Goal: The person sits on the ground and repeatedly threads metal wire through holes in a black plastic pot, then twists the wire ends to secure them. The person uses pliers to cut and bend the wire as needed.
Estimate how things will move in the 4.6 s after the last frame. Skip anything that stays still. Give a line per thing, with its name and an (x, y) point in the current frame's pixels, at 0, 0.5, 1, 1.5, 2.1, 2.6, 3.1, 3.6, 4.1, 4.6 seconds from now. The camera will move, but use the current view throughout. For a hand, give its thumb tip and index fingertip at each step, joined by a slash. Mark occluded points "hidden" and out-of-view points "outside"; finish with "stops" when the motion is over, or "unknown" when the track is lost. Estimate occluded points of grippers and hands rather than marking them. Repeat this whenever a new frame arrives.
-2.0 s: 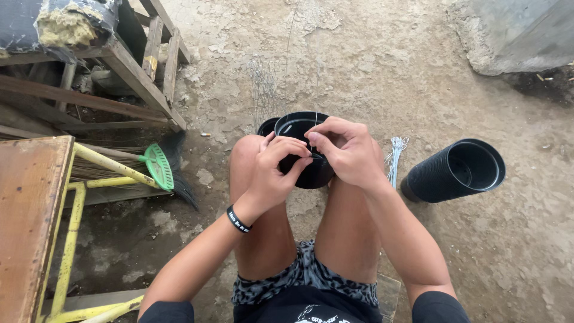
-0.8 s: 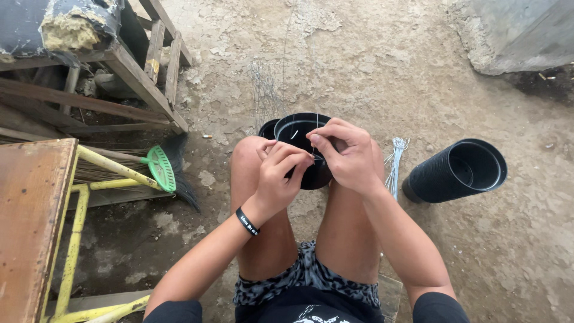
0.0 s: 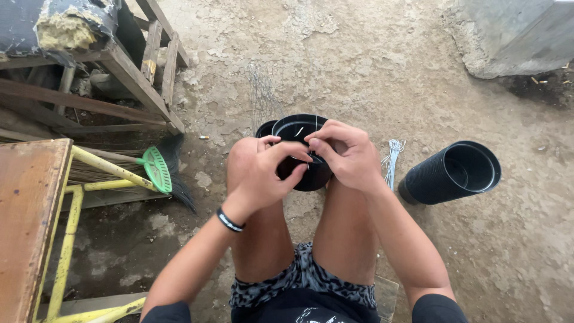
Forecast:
black plastic pot: (302, 151) (307, 151) (319, 144) (319, 138) (319, 133) (327, 219) (305, 138) (310, 155) stops
metal wire hanger: (315, 117) (303, 123) (313, 92) (306, 111) (303, 111) (385, 95) (316, 106) (344, 112) (346, 92) (343, 93)
left hand: (303, 168)/(304, 160) (303, 173)/(306, 167) (305, 165)/(301, 161) (289, 153)/(286, 143) (291, 155)/(277, 137) (286, 173)/(299, 160) (299, 161)/(298, 153) (313, 175)/(315, 168) (317, 169)/(315, 164) (318, 170)/(318, 168)
right hand: (313, 142)/(308, 140) (319, 165)/(313, 149) (316, 180)/(327, 180) (306, 172)/(309, 178) (313, 171)/(314, 173) (376, 244)/(377, 243) (378, 137)/(375, 121) (326, 148)/(322, 146) (326, 140)/(325, 141) (323, 137)/(322, 139)

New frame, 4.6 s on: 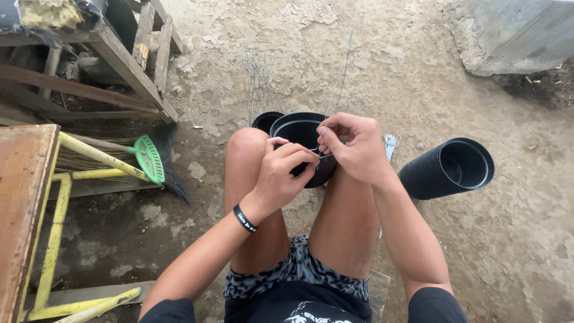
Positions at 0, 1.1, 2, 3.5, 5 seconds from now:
black plastic pot: (304, 149) (307, 149) (324, 129) (327, 99) (298, 165)
metal wire hanger: (343, 85) (345, 89) (330, 103) (299, 96) (274, 108)
left hand: (315, 163)/(315, 162) (315, 170)/(319, 164) (307, 150)/(302, 145) (289, 100)/(294, 98) (287, 16)/(293, 40)
right hand: (320, 130)/(320, 132) (323, 140)/(321, 137) (330, 166)/(328, 159) (301, 135)/(300, 121) (284, 202)/(293, 192)

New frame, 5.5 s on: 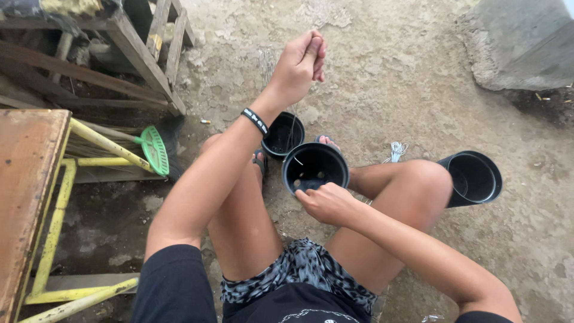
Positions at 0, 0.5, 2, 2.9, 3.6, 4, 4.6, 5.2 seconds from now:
black plastic pot: (315, 171) (309, 136) (284, 133) stops
metal wire hanger: (294, 121) (287, 104) (279, 86) (273, 86) (276, 87) (274, 89) (271, 79) (271, 79)
left hand: (322, 39)/(323, 58) (282, 70)/(269, 38) (278, 71)/(275, 71) (279, 70)/(277, 69) (278, 74)/(276, 72) (282, 81)/(281, 81) (231, 60)/(233, 48) (219, 57)/(225, 57)
right hand: (303, 209)/(307, 199) (308, 178)/(299, 165) (268, 171)/(277, 167) (277, 169)/(282, 170) (271, 162)/(275, 154) (282, 153)/(269, 120) (338, 143)/(334, 141) (353, 190)/(364, 193)

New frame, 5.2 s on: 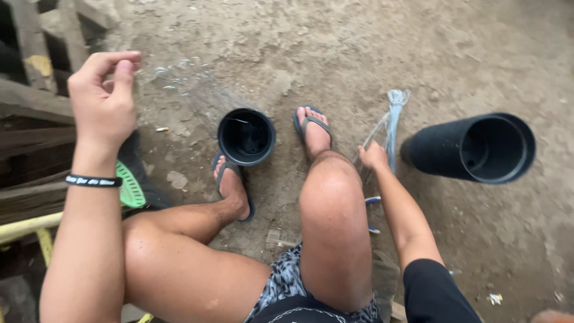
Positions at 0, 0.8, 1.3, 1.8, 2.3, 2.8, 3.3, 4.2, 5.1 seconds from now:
metal wire hanger: (373, 133) (356, 146) (345, 97) (334, 68) (303, 71) (367, 120) (337, 84) (320, 40) (303, 40)
right hand: (354, 143)/(368, 141) (346, 166)/(346, 169) (346, 124)/(348, 121) (353, 83)/(353, 76) (357, 81)/(353, 52) (389, 130)/(385, 137) (354, 140)/(358, 126) (353, 119)/(342, 122) (335, 132)/(335, 133)

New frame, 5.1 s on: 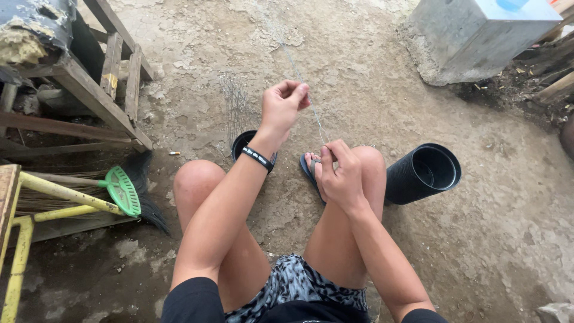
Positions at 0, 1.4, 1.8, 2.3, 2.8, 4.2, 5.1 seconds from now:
metal wire hanger: (305, 90) (296, 134) (292, 140) (291, 142) (291, 141) (245, 132) (242, 138)
blue-handled pliers: (353, 224) (353, 224) (353, 224) (353, 224) (353, 224) (353, 224) (334, 249)
left hand: (303, 85)/(305, 89) (263, 55)/(264, 60) (266, 60)/(267, 64) (266, 62)/(269, 62) (268, 62)/(269, 62) (211, 68)/(214, 74) (223, 88)/(223, 94)
right hand: (324, 150)/(324, 151) (325, 218)/(325, 221) (309, 225)/(312, 218) (300, 230)/(307, 211) (300, 231)/(307, 212) (347, 260)/(357, 248) (331, 264)/(334, 235)

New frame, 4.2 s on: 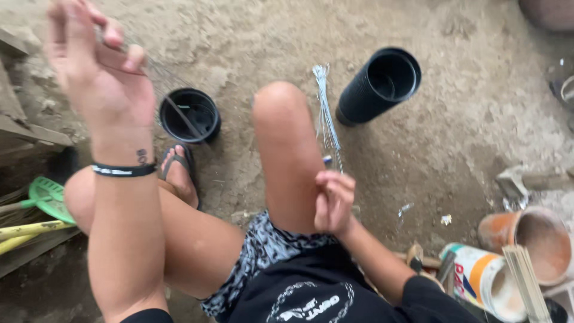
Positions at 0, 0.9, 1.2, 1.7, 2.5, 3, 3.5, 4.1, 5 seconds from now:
metal wire hanger: (166, 94) (165, 103) (165, 106) (173, 84) (174, 132) (179, 141) (182, 141) (186, 146) (188, 150)
blue-handled pliers: (326, 161) (312, 181) (321, 173) (329, 160) (329, 142) (316, 142) (317, 141) (314, 143) (313, 138)
left hand: (73, 18)/(83, 25) (106, 44)/(110, 53) (115, 42)/(117, 51) (143, 35)/(141, 45) (301, 117)/(297, 118) (303, 124)/(301, 123) (305, 125)/(302, 124) (303, 126)/(301, 125) (302, 122)/(299, 122)
right hand: (324, 194)/(330, 182) (314, 194)/(310, 167) (315, 186)/(324, 166) (339, 158)/(316, 147) (323, 155)/(313, 136) (306, 159)/(302, 140) (306, 155)/(305, 146) (304, 154)/(300, 137) (306, 148)/(303, 135)

